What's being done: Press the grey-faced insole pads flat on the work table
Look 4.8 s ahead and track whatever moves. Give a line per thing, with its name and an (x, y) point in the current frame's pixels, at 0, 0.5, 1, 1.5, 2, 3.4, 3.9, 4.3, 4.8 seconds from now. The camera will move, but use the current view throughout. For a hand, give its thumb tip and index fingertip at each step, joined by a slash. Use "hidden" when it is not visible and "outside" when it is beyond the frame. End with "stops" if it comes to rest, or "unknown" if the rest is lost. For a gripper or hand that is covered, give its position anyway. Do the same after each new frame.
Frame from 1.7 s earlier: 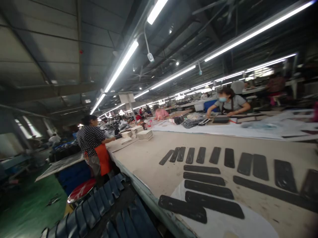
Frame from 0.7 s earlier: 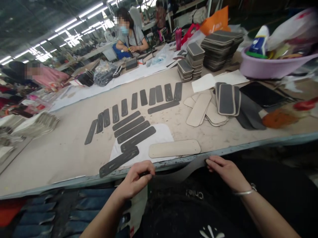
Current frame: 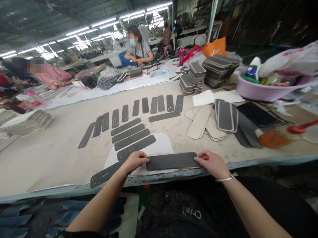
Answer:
beige insole pad: (172, 169) (170, 162) (171, 160) (171, 157) (173, 156) (170, 157) (172, 156) (169, 154) (172, 154)
left hand: (149, 160)/(146, 161) (149, 159)/(148, 157) (149, 156)/(149, 153) (148, 155)/(149, 153) (149, 154)/(149, 151) (146, 154)/(147, 153) (150, 163)/(154, 160) stops
right hand: (196, 159)/(199, 160) (196, 159)/(198, 159) (196, 159)/(197, 159) (196, 158)/(197, 159) (197, 158)/(197, 158) (196, 158)/(197, 158) (196, 158)/(197, 159) (198, 158)/(202, 158) (150, 178)/(153, 158)

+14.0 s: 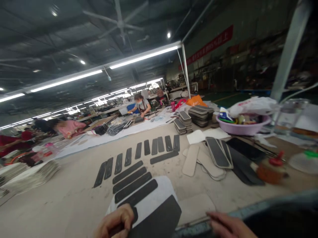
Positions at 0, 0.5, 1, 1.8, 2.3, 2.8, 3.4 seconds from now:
grey insole facing strip: (126, 208) outside (184, 214) (187, 212) (184, 213) stops
beige insole pad: (195, 208) (195, 208) (195, 208) (181, 209) (182, 204) (179, 199) (178, 198)

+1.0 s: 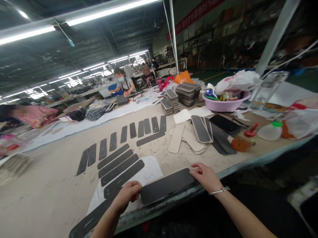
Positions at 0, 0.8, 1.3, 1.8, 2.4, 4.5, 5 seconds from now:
beige insole pad: (168, 190) (162, 187) (164, 181) (161, 178) (160, 177) (165, 183) (159, 177)
left hand: (140, 188)/(139, 192) (146, 187)/(145, 190) (145, 185)/(145, 189) (145, 187)/(143, 184) (145, 187)/(143, 184) unknown

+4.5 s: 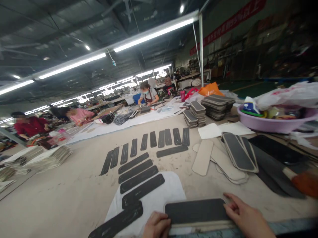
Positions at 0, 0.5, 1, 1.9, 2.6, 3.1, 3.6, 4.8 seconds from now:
grey insole facing strip: (197, 212) (196, 208) (196, 209) (194, 209) (192, 210) (198, 214) (205, 218) (235, 222)
beige insole pad: (197, 214) (196, 210) (196, 211) (194, 211) (192, 211) (198, 215) (205, 220) (237, 224)
right hand: (226, 203)/(223, 195) (227, 204)/(225, 194) (225, 204)/(226, 194) (223, 202)/(221, 188) (212, 219)/(210, 196) unknown

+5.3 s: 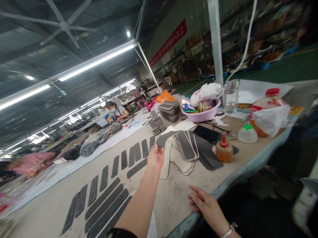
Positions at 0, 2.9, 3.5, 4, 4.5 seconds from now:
grey insole facing strip: (167, 137) (185, 142) stops
beige insole pad: (168, 138) (186, 142) stops
grey insole facing strip: (102, 198) (95, 199) outside (150, 237) (159, 220)
beige insole pad: (165, 162) (172, 217) (155, 224) (154, 215) (158, 226)
left hand: (159, 143)/(160, 144) (71, 226)/(73, 225) outside outside (130, 224)/(131, 234)
right hand: (192, 193)/(188, 188) (186, 220)/(178, 200) (168, 215)/(167, 201) (180, 222)/(180, 214) (181, 206)/(183, 206)

